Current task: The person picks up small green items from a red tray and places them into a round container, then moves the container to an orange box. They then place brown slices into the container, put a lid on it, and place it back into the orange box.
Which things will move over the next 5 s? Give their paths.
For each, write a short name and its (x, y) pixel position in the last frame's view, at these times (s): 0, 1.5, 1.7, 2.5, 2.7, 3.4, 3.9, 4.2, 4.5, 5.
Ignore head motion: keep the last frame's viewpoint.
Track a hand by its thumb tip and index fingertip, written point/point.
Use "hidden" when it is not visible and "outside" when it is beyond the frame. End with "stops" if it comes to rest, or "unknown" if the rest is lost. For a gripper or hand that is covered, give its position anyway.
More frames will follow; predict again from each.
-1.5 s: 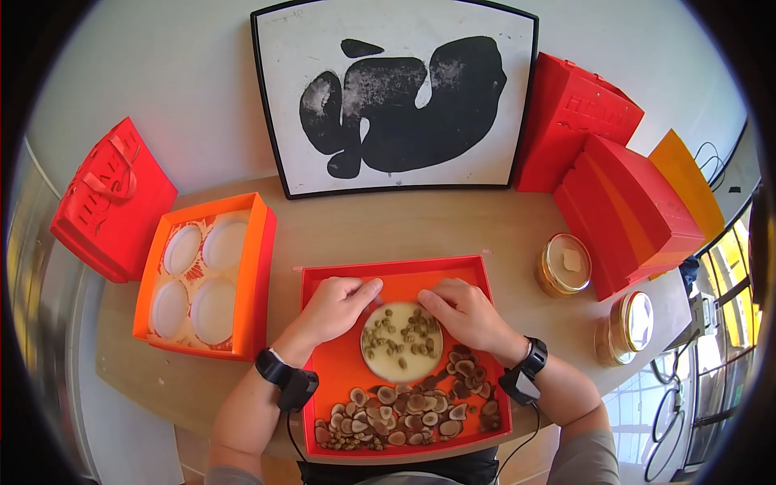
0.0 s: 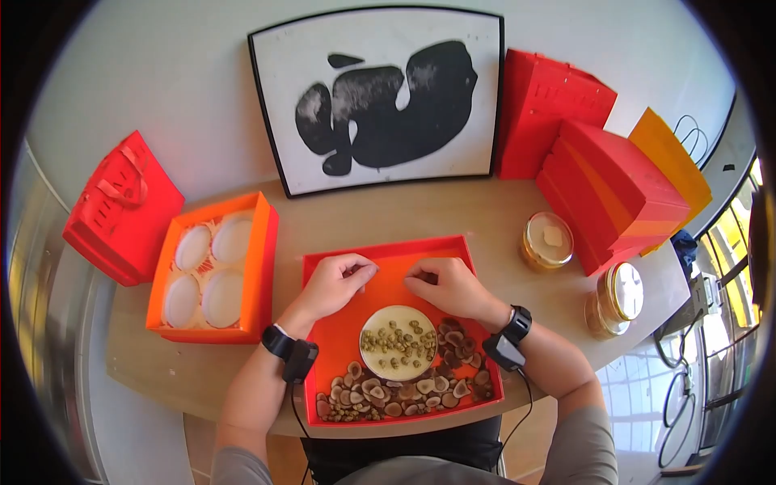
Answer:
red tray: (398, 336) (413, 316) (404, 298) (408, 303) (405, 321) (403, 332) stops
round container with green items: (398, 343) (426, 307) (418, 284) (405, 279) (399, 299) (397, 311) stops
left hand: (372, 270)/(375, 272) (419, 228)/(410, 221) (359, 227)/(346, 226) (313, 352)/(299, 358) (313, 377)/(300, 384) (360, 252)/(364, 268) (363, 273)/(365, 261) (366, 272)/(369, 264) (366, 270)/(365, 264) (370, 261)/(376, 261)
right hand: (412, 283)/(410, 280) (467, 425)/(471, 419) (502, 357)/(504, 354) (464, 223)/(446, 212) (449, 232)/(433, 225) (421, 258)/(414, 254) (426, 264)/(424, 252) (425, 263)/(421, 254) (424, 268)/(419, 261) (422, 258)/(422, 252)

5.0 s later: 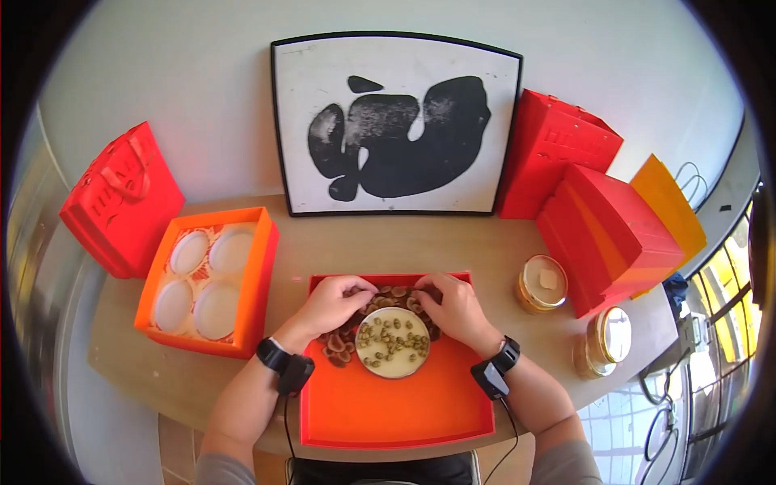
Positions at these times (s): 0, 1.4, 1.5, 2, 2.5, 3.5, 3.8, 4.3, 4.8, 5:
right hand: (421, 293)/(421, 287) (565, 253)/(552, 241) (551, 257)/(538, 246) (435, 297)/(430, 290) (445, 296)/(440, 292) (462, 347)/(455, 330) (457, 357)/(448, 340) (460, 341)/(449, 325) (480, 370)/(470, 354) (485, 377)/(473, 361)

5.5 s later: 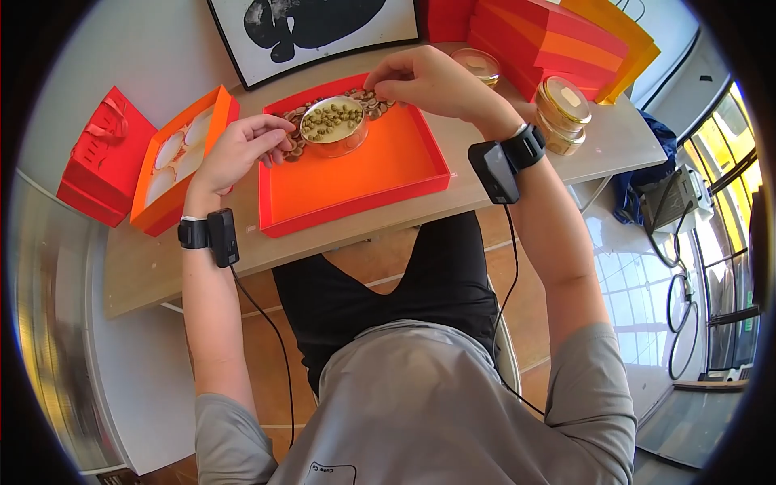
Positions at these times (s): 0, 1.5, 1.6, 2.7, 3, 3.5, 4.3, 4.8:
left hand: (280, 132)/(292, 129) (276, 139)/(286, 140) (281, 136)/(291, 137) (297, 119)/(301, 108) (299, 112)/(302, 106) (287, 117)/(298, 113) (297, 113)/(305, 114) (298, 124)/(303, 119)
right hand: (381, 89)/(372, 87) (353, 88)/(348, 88) (354, 85)/(348, 85) (376, 106)/(362, 92) (373, 103)/(357, 92) (363, 88)/(348, 83) (352, 96)/(352, 93) (357, 98)/(353, 94)

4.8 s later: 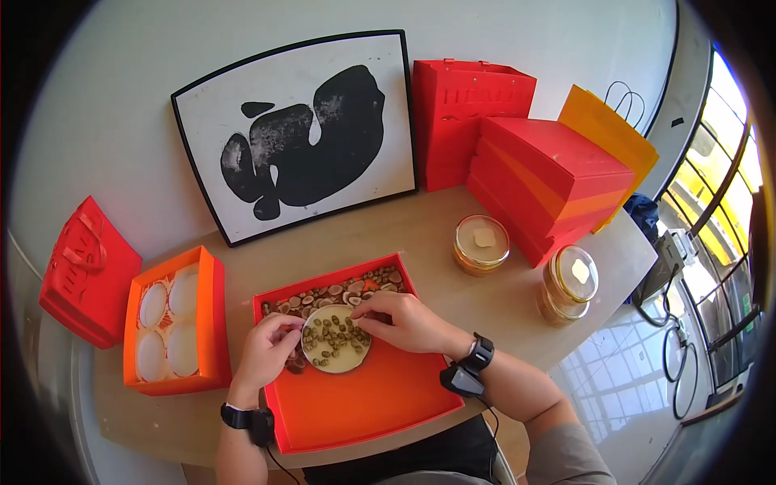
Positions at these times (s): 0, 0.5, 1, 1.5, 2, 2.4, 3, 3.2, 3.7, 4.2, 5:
left hand: (297, 334)/(302, 326) (301, 337)/(305, 327) (302, 334)/(308, 329) (294, 334)/(299, 323) (291, 349)/(296, 338) (287, 346)/(295, 342) (297, 328)/(302, 317) (294, 360)/(293, 352) (290, 347)/(294, 337) (290, 353)/(294, 342) (292, 355)/(295, 345)
right hand: (363, 325)/(357, 315) (368, 312)/(360, 303) (367, 319)/(360, 307) (366, 326)/(358, 318) (378, 291)/(365, 279) (374, 297)/(365, 288) (373, 291)/(369, 277) (371, 294)/(367, 278) (373, 290)/(368, 278) (376, 292)/(370, 286) (370, 302)/(371, 291)

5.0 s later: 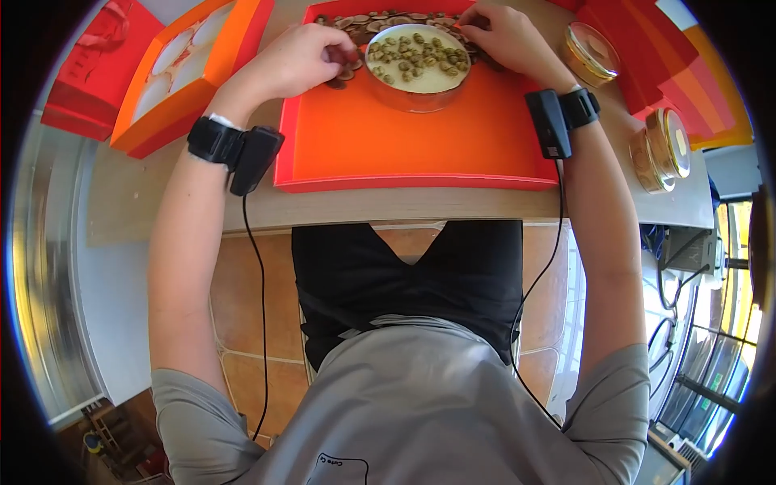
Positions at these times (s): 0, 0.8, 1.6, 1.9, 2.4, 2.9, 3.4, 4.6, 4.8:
left hand: (339, 64)/(347, 56) (368, 41)/(380, 37) (353, 20)/(363, 19) (363, 37)/(372, 29) (368, 39)/(377, 34) (351, 16)/(361, 14) (359, 29)/(364, 25) stops
right hand: (469, 25)/(470, 19) (464, 30)/(464, 22) (463, 11)/(463, 16) (458, 19)/(457, 18) (478, 17)/(472, 6) (479, 28)/(469, 15) (485, 23)/(486, 18) (492, 22)/(481, 8) (487, 22)/(476, 1)

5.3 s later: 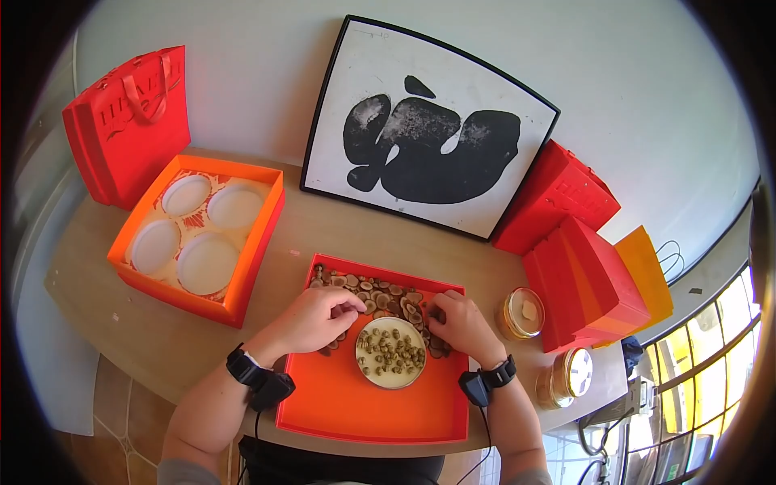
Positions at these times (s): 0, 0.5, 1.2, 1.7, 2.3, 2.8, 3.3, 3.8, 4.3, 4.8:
left hand: (355, 314)/(359, 309) (356, 317)/(361, 314) (355, 318)/(359, 314) (362, 329)/(366, 319) (366, 347)/(370, 325) (362, 331)/(363, 328) (349, 298)/(358, 290) (345, 298)/(354, 292) (375, 288)/(372, 282) (358, 290)/(367, 281)
right hand: (434, 318)/(433, 307) (429, 333)/(424, 323) (435, 321)/(435, 313) (430, 328)/(431, 318) (414, 355)/(409, 341) (434, 310)/(426, 300) (428, 321)/(426, 311) (458, 306)/(454, 301) (452, 308)/(451, 308) (441, 312)/(438, 309)

